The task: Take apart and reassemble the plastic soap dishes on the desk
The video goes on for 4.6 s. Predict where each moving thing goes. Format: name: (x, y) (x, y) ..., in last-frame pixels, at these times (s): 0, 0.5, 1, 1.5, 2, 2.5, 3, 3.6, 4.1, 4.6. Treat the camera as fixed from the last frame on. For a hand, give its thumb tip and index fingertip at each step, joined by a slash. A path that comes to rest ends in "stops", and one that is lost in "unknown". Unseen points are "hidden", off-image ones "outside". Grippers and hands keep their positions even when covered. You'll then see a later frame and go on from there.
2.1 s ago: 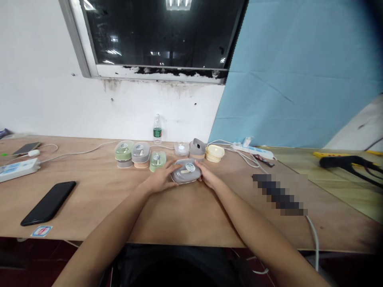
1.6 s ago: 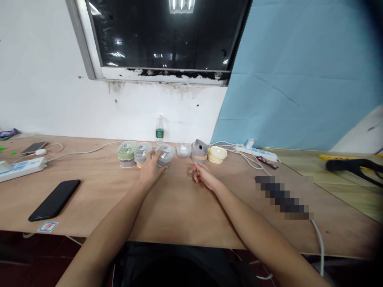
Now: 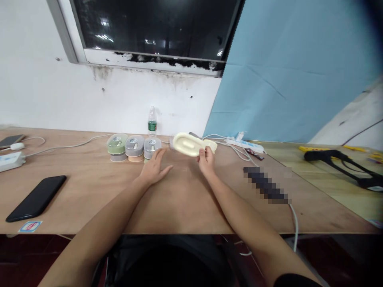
cream soap dish tray: (188, 144) (179, 177) (175, 173) (172, 181) (172, 181) (172, 181) (172, 181) (172, 181) (172, 181) hidden
grey soap dish body: (193, 140) (193, 140) (189, 135) (179, 158) (175, 171) (173, 172) (172, 173) (172, 174) (172, 173) (175, 171)
clear soap dish lid: (177, 141) (177, 141) (177, 141) (177, 141) (177, 141) (175, 142) (177, 138) (172, 163) (172, 168) (175, 167)
left hand: (171, 166)/(166, 148) (175, 182)/(175, 169) (169, 173)/(172, 164) (167, 162)/(162, 146) (164, 168)/(163, 164) (161, 170)/(161, 165) (164, 162)/(161, 156) (165, 159)/(163, 153) (165, 163)/(161, 165) (172, 176)/(169, 162)
right hand: (198, 149)/(198, 152) (185, 167)/(194, 167) (191, 141)/(194, 142) (190, 154)/(191, 159) (179, 165)/(183, 161) (177, 148)/(178, 144) (180, 144)/(184, 143) (184, 157)/(187, 168) (180, 163)/(185, 173) (184, 160)/(188, 169)

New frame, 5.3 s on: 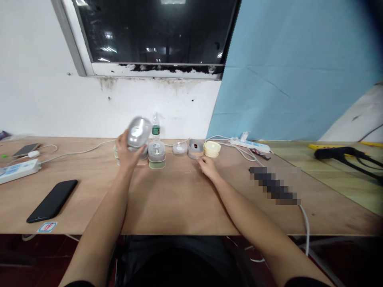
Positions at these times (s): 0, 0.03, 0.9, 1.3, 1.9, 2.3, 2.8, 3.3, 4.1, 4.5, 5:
grey soap dish body: (138, 133) (131, 133) (122, 143) stops
clear soap dish lid: (138, 130) (131, 130) (121, 140) stops
cream soap dish tray: (212, 147) (212, 147) (213, 146) (213, 145) (216, 147) (214, 135) (184, 167) (182, 179) (182, 184) stops
grey soap dish body: (196, 147) (196, 147) (196, 147) (196, 147) (196, 147) (196, 147) (196, 147) (196, 147) (197, 145) (187, 150) (180, 169)
left hand: (145, 147)/(127, 131) (140, 145)/(120, 131) (133, 146)/(110, 138) (185, 183)/(187, 175) (182, 183)/(183, 176) (181, 180)/(180, 164) (176, 169)/(171, 155) (172, 175)/(177, 175) (172, 173)/(175, 173) (173, 168)/(171, 158) (170, 165)/(165, 173)

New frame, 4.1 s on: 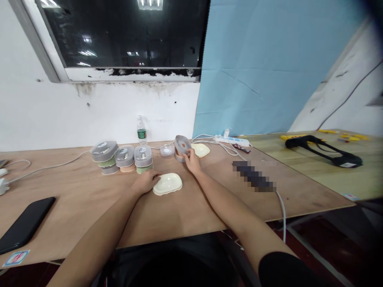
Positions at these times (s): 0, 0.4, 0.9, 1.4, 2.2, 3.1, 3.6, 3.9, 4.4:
grey soap dish body: (183, 146) (173, 151) (167, 171) (168, 180) stops
clear soap dish lid: (167, 150) (167, 150) (167, 150) (167, 150) (166, 153) (171, 151) (166, 162) (167, 170) (167, 174)
left hand: (159, 177)/(163, 176) (160, 172)/(158, 161) (157, 169)/(153, 177) (157, 175)/(153, 183) (169, 190)/(166, 167) (171, 190)/(166, 169) (157, 166)/(153, 156) (161, 170)/(158, 162) (163, 176)/(158, 167)
right hand: (184, 154)/(186, 151) (184, 155)/(184, 152) (176, 165)/(183, 171) (171, 164)/(176, 164) (171, 156)/(170, 154) (182, 156)/(182, 159) (178, 159)/(181, 168) (177, 162)/(186, 175) (174, 167)/(185, 179)

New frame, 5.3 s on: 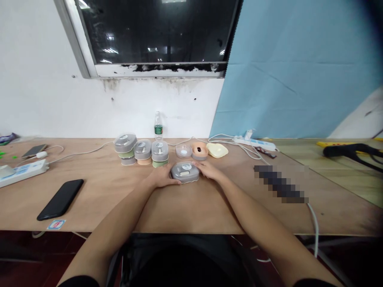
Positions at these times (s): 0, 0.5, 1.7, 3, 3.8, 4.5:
grey soap dish body: (185, 173) (184, 167) (142, 145) stops
clear soap dish lid: (185, 169) (184, 164) (142, 142) stops
cream soap dish tray: (217, 149) (217, 149) hidden (187, 162) (187, 176) (184, 184)
peach soap dish body: (200, 149) (200, 149) (200, 149) (200, 149) (201, 151) (187, 154)
left hand: (181, 183)/(178, 163) (180, 177)/(179, 158) (147, 150)/(135, 142) (178, 170)/(176, 158) (185, 185)/(184, 176) (175, 164)/(166, 147)
right hand: (193, 161)/(198, 171) (198, 154)/(199, 167) unknown

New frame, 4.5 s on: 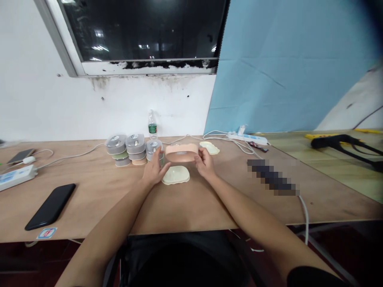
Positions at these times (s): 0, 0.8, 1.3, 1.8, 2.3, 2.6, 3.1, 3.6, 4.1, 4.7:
peach soap dish body: (181, 152) (176, 171) (176, 174) (176, 174) (177, 175) (177, 175) (177, 175) (178, 176) (180, 178) (180, 179)
clear soap dish lid: (178, 148) (178, 148) (178, 148) (180, 152) (175, 155) (176, 160) (177, 169) (178, 171) (180, 173) (180, 173)
right hand: (193, 154)/(194, 153) (185, 167)/(191, 173) (183, 158)/(182, 151) (186, 155)/(189, 154) (187, 156)/(189, 162) (186, 154)/(192, 166) (183, 162)/(193, 172) (184, 165)/(193, 173) (186, 171)/(194, 170) (187, 176)/(192, 169)

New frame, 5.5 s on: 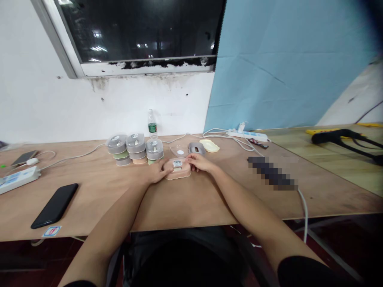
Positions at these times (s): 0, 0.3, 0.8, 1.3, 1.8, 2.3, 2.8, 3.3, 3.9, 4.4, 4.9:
peach soap dish body: (178, 170) (178, 170) (176, 163) (176, 152) (168, 145) (156, 145) stops
clear soap dish lid: (178, 165) (178, 165) (177, 160) (176, 148) (168, 141) (155, 141) stops
cream soap dish tray: (209, 146) (209, 146) (209, 146) (209, 146) (209, 146) (209, 146) (207, 145) (210, 147) (199, 138) (187, 175) (181, 173)
left hand: (172, 169)/(169, 159) (177, 182)/(175, 159) (172, 174)/(175, 155) (176, 168)/(170, 149) (168, 158)/(164, 144) (159, 152)/(152, 140) (165, 157)/(160, 143) (177, 176)/(177, 170) (175, 173)/(172, 156) (175, 172)/(174, 171) (168, 170)/(171, 167)
right hand: (185, 160)/(187, 161) (186, 157)/(188, 161) (187, 151)/(188, 159) (179, 153)/(178, 155) (182, 151)/(175, 154) (176, 158)/(173, 157) (210, 149)/(209, 145) (206, 154)/(207, 149) (205, 142)/(210, 145) (184, 164)/(188, 164) (197, 152)/(198, 151)

